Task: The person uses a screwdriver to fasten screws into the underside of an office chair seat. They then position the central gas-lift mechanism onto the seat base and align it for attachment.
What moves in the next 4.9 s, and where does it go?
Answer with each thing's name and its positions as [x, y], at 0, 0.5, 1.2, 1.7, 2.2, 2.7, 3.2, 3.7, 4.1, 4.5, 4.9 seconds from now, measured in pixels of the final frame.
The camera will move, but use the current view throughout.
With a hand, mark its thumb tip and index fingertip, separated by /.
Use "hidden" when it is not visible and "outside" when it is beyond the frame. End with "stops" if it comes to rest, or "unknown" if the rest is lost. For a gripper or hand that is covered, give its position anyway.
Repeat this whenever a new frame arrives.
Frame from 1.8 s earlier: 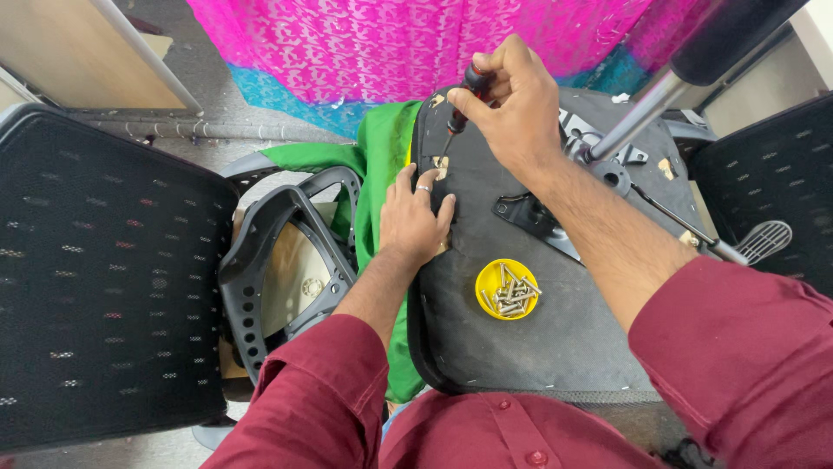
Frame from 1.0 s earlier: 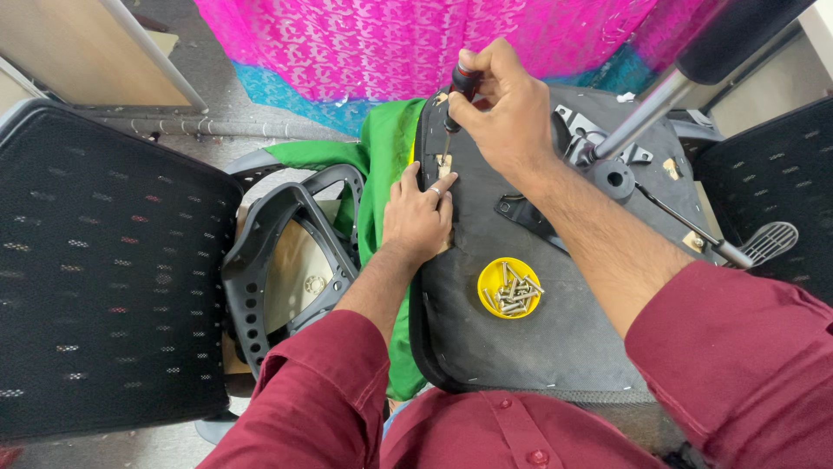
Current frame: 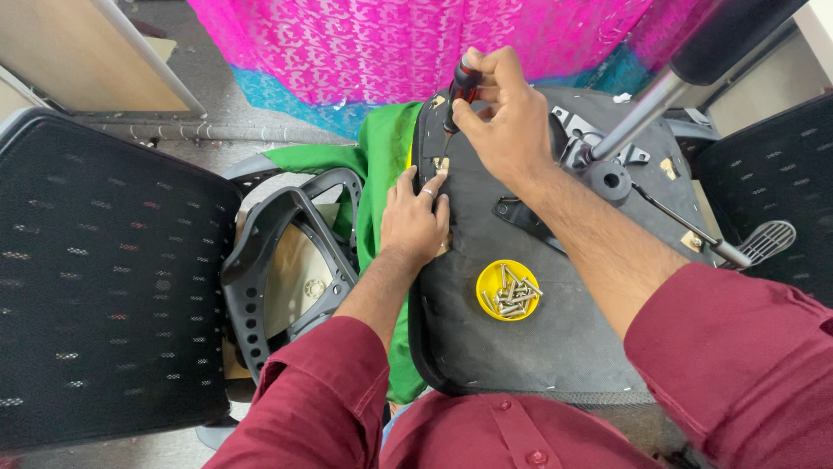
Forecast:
red and black screwdriver: [457, 103] [454, 101] [457, 104] [455, 105] [459, 107] [459, 107] [462, 106] [477, 112] [518, 139] [591, 205] [588, 215]
left hand: [444, 201]/[442, 174] [444, 201]/[441, 177] [444, 200]/[441, 176] [444, 202]/[441, 177] [444, 201]/[441, 175] [445, 200]/[441, 173] [445, 200]/[439, 170] [446, 200]/[438, 169] [448, 199]/[433, 166] [456, 197]/[455, 175] [499, 250]/[499, 243]
right hand: [457, 103]/[474, 63] [452, 102]/[469, 63] [441, 101]/[473, 67] [443, 103]/[475, 72] [453, 100]/[481, 69] [450, 104]/[478, 72] [449, 104]/[480, 75] [470, 110]/[508, 82] [507, 139]/[546, 96] [578, 206]/[634, 182] [582, 218]/[636, 205]

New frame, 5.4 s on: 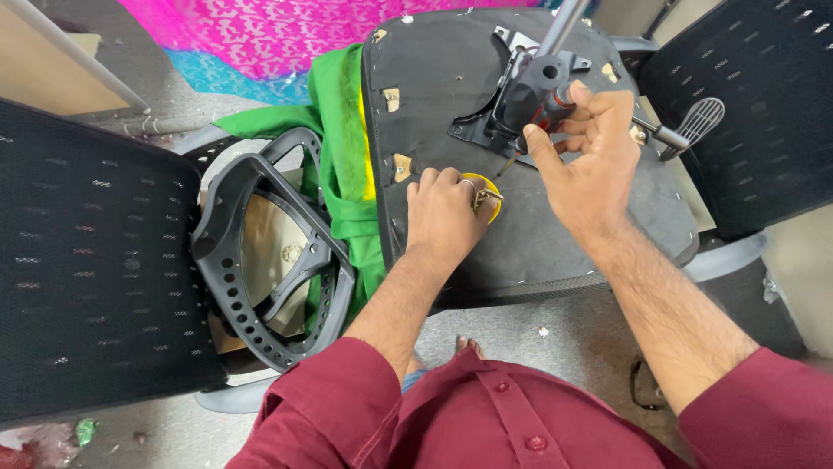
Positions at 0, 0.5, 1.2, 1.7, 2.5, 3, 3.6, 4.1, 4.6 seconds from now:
red and black screwdriver: [541, 124] [554, 125] [547, 126] [522, 105] [449, 73] [440, 39] [449, 62] stops
silver screw: hidden hidden [441, 182] [431, 169] [410, 159] [407, 130] [370, 36] [359, 27] [362, 46]
left hand: [489, 200]/[481, 189] [494, 181]/[485, 183] [424, 178]/[430, 168] [428, 168]/[432, 162] [413, 160]/[422, 148] [423, 137]/[424, 122] [378, 43]/[370, 41] [366, 32]/[360, 32] [373, 49]/[368, 44]
right hand: [532, 131]/[577, 102] [536, 140]/[580, 106] [534, 136]/[574, 105] [507, 124]/[554, 75] [442, 93]/[502, 26] [431, 56]/outside [436, 84]/[477, 18] stops

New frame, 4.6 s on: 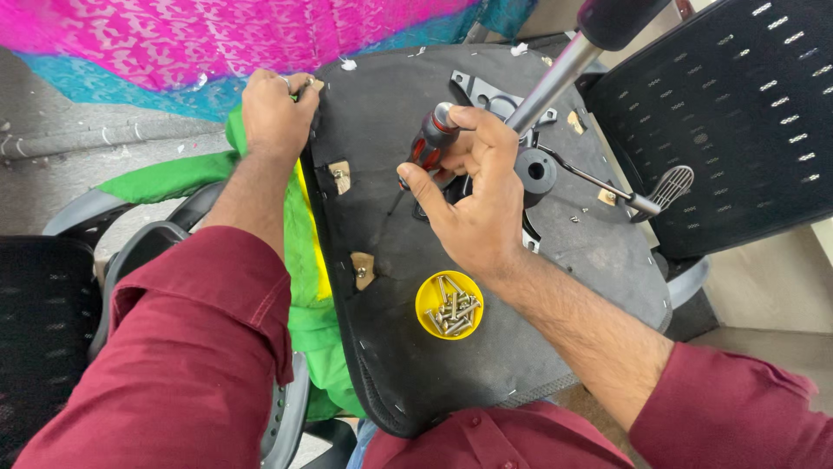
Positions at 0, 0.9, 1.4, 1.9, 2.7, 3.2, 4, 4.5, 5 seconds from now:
red and black screwdriver: [426, 150] [381, 32] [330, 3] outside [330, 4] [332, 1] [335, 1] [317, 3] [323, 1]
silver screw: [302, 89] [319, 81] [319, 81] [325, 80] [328, 82] stops
left hand: [314, 87]/[307, 79] [370, 162]/[327, 123] [375, 187]/[335, 149] [377, 188]/[339, 150] [378, 189]/[340, 153] [375, 193]/[339, 157] stops
right hand: [409, 170]/[460, 112] [382, 24]/outside outside outside [328, 10]/outside outside outside outside outside

